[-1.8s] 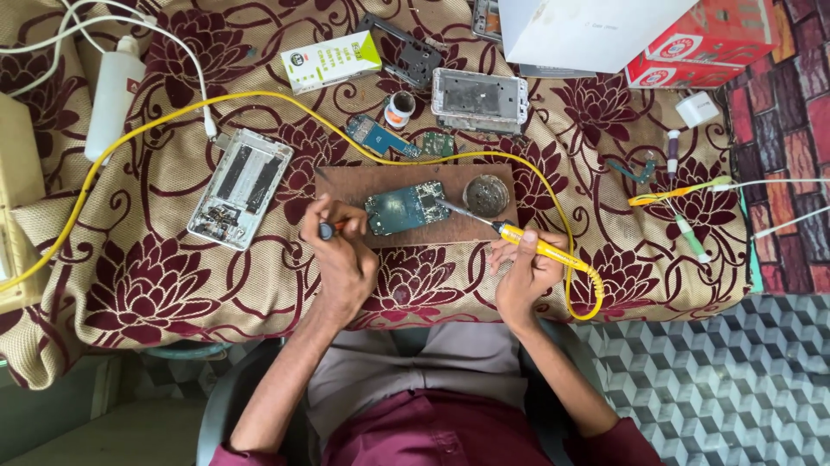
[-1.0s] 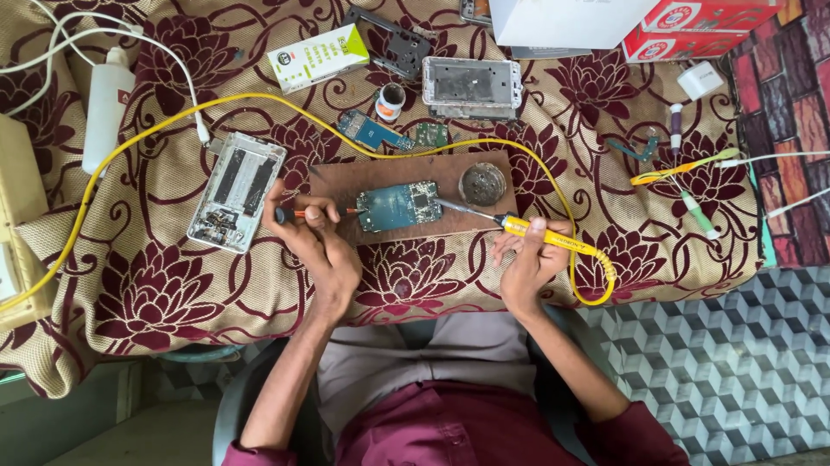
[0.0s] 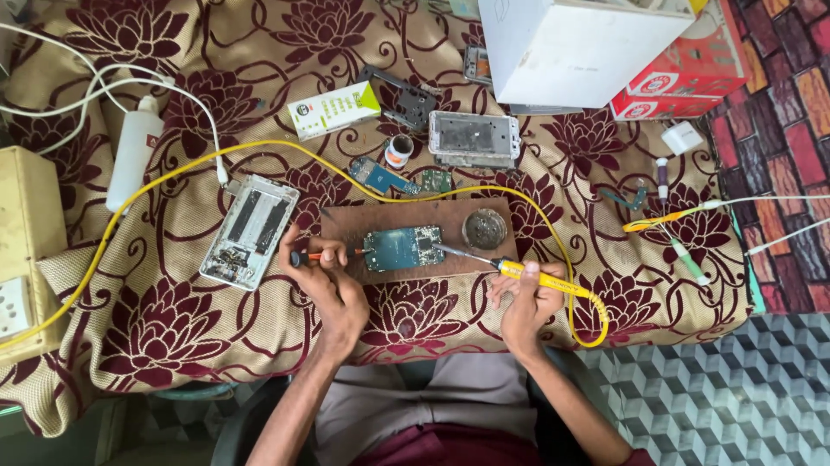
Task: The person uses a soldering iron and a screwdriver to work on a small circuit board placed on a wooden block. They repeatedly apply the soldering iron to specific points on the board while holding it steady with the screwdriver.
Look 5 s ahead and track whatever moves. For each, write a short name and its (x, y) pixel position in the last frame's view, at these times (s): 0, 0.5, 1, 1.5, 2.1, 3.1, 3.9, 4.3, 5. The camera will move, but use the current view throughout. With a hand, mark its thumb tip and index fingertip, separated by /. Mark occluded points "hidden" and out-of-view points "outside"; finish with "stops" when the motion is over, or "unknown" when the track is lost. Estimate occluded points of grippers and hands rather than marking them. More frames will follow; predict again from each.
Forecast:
yellow soldering iron: (521, 272) (522, 270) (519, 266) (530, 274) (608, 248) (562, 254) (565, 249) (561, 250) (576, 244)
right hand: (530, 265)/(523, 271) (535, 266)/(526, 269) (528, 265)/(522, 261) (545, 265)/(536, 271) (638, 233)/(609, 239) (566, 253)/(569, 247) (569, 246)/(568, 246) (569, 247)/(564, 249) (583, 243)/(577, 241)

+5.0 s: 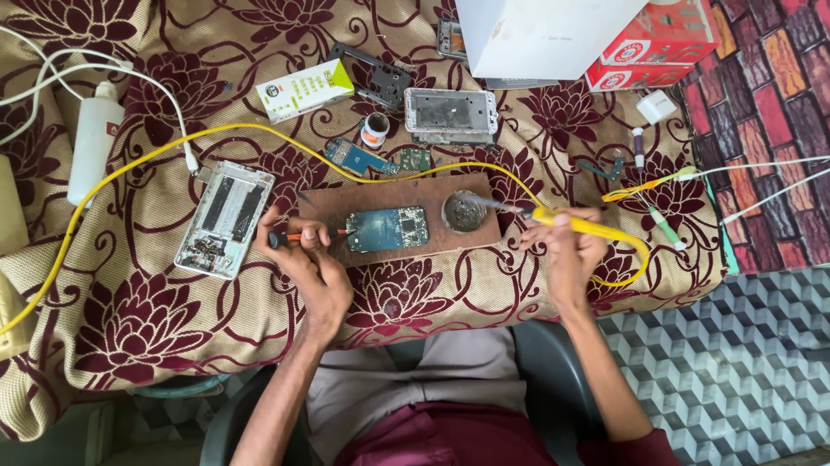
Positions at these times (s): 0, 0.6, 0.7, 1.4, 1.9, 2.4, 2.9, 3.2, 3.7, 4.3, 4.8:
yellow soldering iron: (555, 217) (516, 248) (513, 247) (513, 248) (511, 246) (516, 247) (501, 245) (505, 234) stops
right hand: (562, 216)/(556, 214) (526, 245)/(523, 246) (525, 244)/(522, 246) (525, 244)/(524, 241) (520, 241)/(521, 241) (526, 239)/(528, 241) (502, 236)/(515, 246) (510, 217)/(519, 235) (501, 215)/(512, 229) (516, 210)/(518, 225) (512, 209)/(515, 225)

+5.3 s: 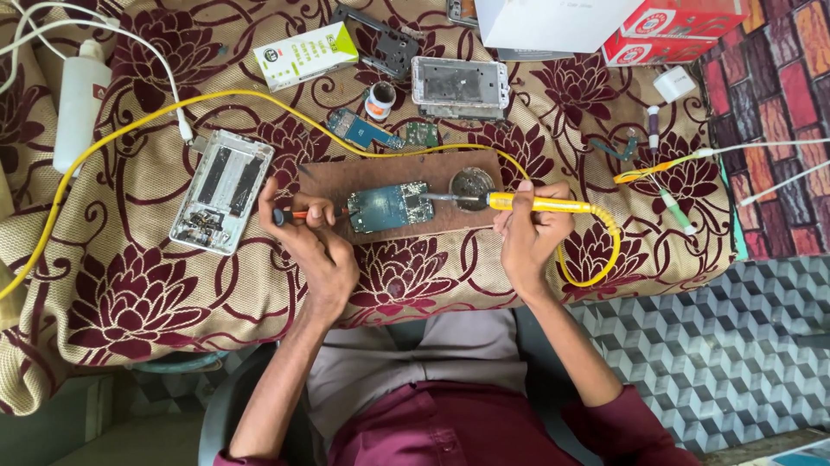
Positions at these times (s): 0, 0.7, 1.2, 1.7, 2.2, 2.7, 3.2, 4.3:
yellow soldering iron: (514, 202) (509, 199) (502, 169) (514, 183) (514, 186) (501, 182) (514, 219) (510, 218)
right hand: (522, 185)/(524, 200) (505, 188)/(514, 196) (489, 161)/(499, 177) (511, 165)/(512, 186) (510, 168)/(515, 193) (489, 173)/(500, 189) (512, 209)/(511, 221) (514, 205)/(506, 213)

